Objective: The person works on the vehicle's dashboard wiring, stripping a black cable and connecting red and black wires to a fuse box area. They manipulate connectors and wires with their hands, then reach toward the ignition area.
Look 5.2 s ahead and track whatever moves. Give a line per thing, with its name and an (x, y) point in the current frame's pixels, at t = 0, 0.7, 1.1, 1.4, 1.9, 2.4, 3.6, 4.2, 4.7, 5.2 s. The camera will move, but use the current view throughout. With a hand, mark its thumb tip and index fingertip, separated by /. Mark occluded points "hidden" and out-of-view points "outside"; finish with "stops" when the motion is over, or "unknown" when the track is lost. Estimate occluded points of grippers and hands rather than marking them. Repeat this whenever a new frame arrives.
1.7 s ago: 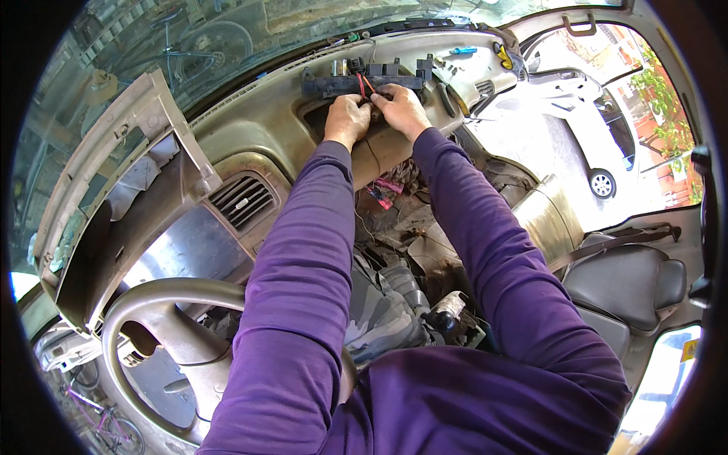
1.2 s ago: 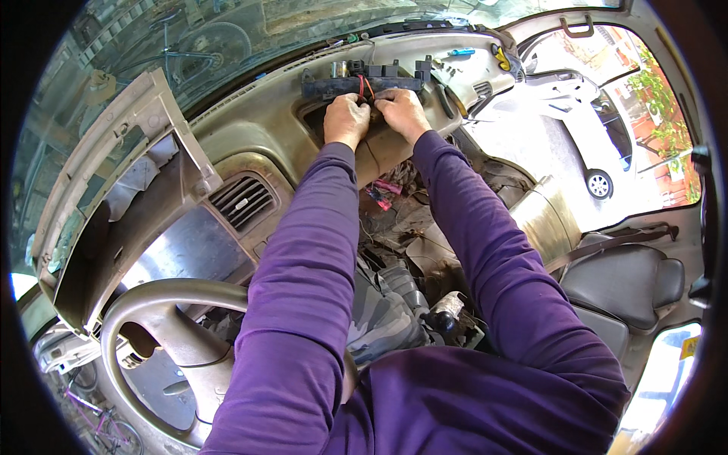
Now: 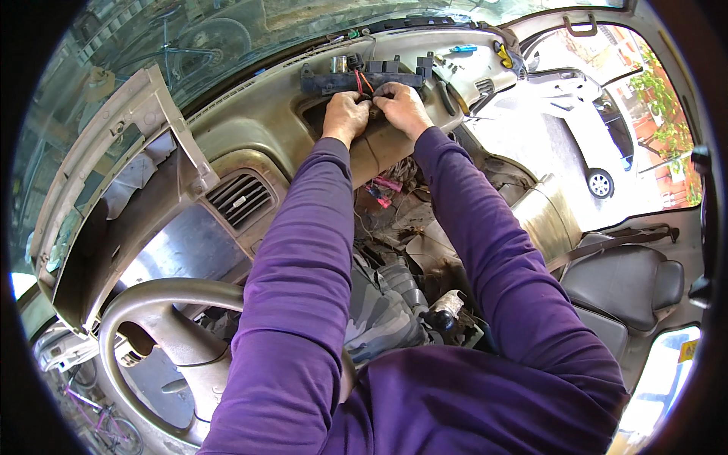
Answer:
black relay connector with red wires: (362, 82) (364, 82) (359, 80) (361, 80) (362, 80) (361, 80) (357, 82) (346, 84) stops
thin black cable: (375, 159) (377, 158) (378, 157) (379, 157) (381, 157) (379, 157) (372, 158) (357, 163) stops
left hand: (368, 102)/(363, 99) (369, 104)/(362, 99) (364, 99)/(359, 99) (364, 99)/(359, 99) (371, 100)/(365, 101) (362, 98)/(353, 100) (366, 96)/(359, 102) (353, 96)/(345, 100) (348, 101)/(347, 98) (357, 104)/(353, 100)
right hand: (374, 96)/(375, 95) (377, 98)/(374, 94) (370, 97)/(375, 93) (369, 103)/(374, 100) (375, 97)/(376, 98) (373, 98)/(376, 94) (372, 101)/(374, 99) (361, 111)/(359, 108) (359, 99)/(358, 97) (365, 100)/(358, 95)

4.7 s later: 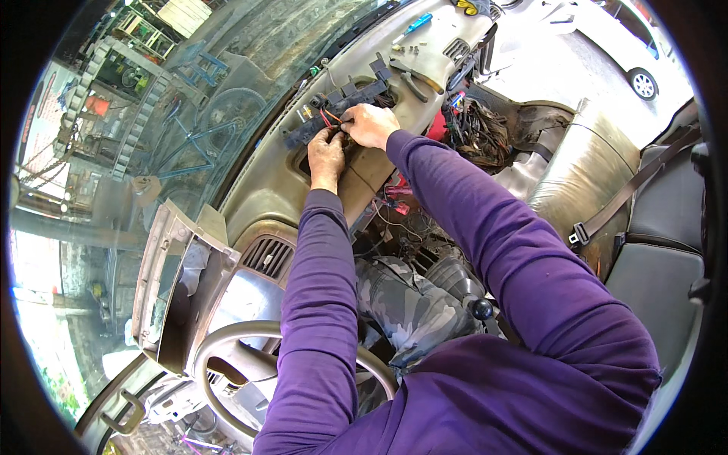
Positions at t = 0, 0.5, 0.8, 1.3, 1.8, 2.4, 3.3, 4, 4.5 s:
thin black cable: (366, 183) (368, 183) (371, 181) (371, 181) (371, 180) (371, 178) (384, 175) (380, 177) (378, 179)
right hand: (344, 127)/(345, 125) (351, 125)/(345, 122) (350, 128)/(348, 120) (352, 134)/(353, 127) (350, 127)/(350, 122) (349, 130)/(350, 124) (354, 126)/(360, 119) (359, 129)/(357, 125) (352, 125)/(354, 117)

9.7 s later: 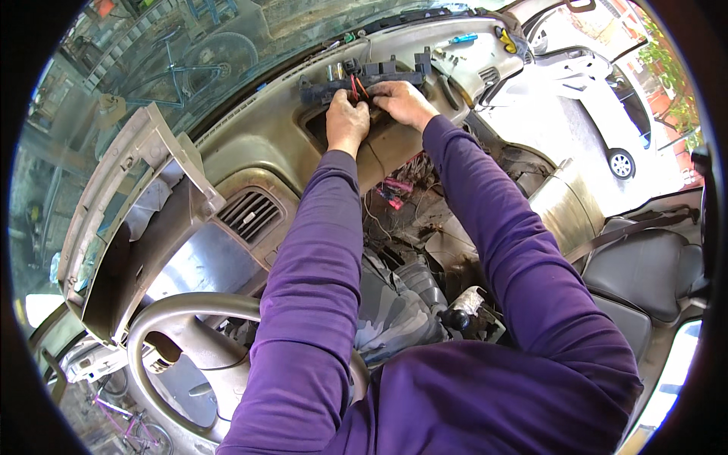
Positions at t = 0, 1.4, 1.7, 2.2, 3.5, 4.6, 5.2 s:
black relay connector with red wires: (357, 86) (364, 89) (357, 87) (369, 85) (356, 89) (348, 89) (326, 78)
thin black cable: (378, 162) (381, 165) (376, 161) hidden hidden (368, 161) (339, 147)
left hand: (360, 101)/(352, 97) (369, 106)/(366, 102) (361, 106)/(356, 104) (372, 107)/(365, 99) (362, 103)/(358, 109) (366, 108)/(354, 108) (336, 88)/(332, 86)
right hand: (375, 100)/(367, 92) (379, 106)/(374, 103) (369, 107)/(375, 100) (387, 102)/(383, 98) (371, 112)/(373, 104) (510, 199)/(511, 198) (550, 308)/(555, 301)

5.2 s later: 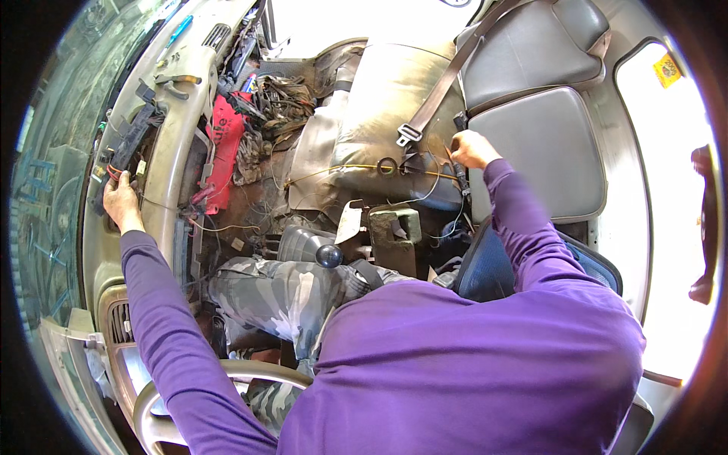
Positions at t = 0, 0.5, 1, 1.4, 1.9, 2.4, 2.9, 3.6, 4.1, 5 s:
black relay connector with red wires: (113, 172) (114, 175) (119, 165) (123, 167) (128, 163) (132, 160) (131, 166) (131, 201) (134, 200) (143, 176)
thin black cable: (163, 206) (171, 202) (179, 198) (172, 203) (176, 195) (182, 189) (181, 201) (179, 188) (184, 178) (194, 152)
left hand: (123, 171)/(122, 171) (124, 175)/(119, 178) (127, 167)/(124, 170) (126, 168)/(125, 163) (93, 202)/(81, 202) (103, 185)/(84, 182) (108, 140)/(103, 145) (112, 219)/(117, 223) (115, 221)/(117, 223) (118, 202)/(117, 198)
right hand: (453, 156)/(454, 146) (411, 155)/(416, 138) (394, 180)/(396, 167) (392, 179)/(393, 167) (357, 148)/(362, 133) (147, 160)/(149, 144) (145, 156)/(145, 147) (148, 159)/(145, 143) (144, 179)/(142, 171) (154, 139)/(157, 132)

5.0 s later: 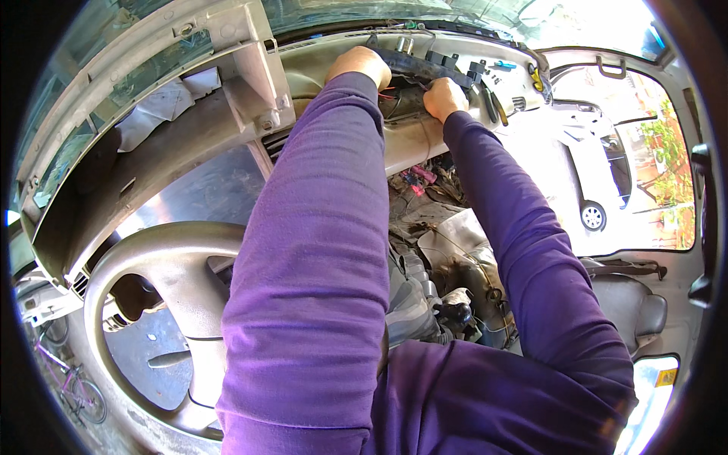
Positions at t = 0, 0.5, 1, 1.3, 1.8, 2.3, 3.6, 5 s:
thin black cable: (425, 134) (426, 137) (420, 138) (417, 140) (413, 142) (409, 140) stops
left hand: (370, 78)/(365, 72) (369, 74)/(360, 73) (362, 77)/(350, 76) (411, 85)/(405, 92) (415, 82)/(414, 85) (389, 70)/(387, 68) (389, 67)/(376, 75) (386, 72)/(379, 73)
right hand: (427, 91)/(428, 89) (422, 99)/(417, 96) (420, 85)/(414, 88) (420, 89)/(409, 79) (413, 84)/(406, 77) (406, 81)/(401, 75) (409, 82)/(407, 77) (417, 78)/(409, 76)

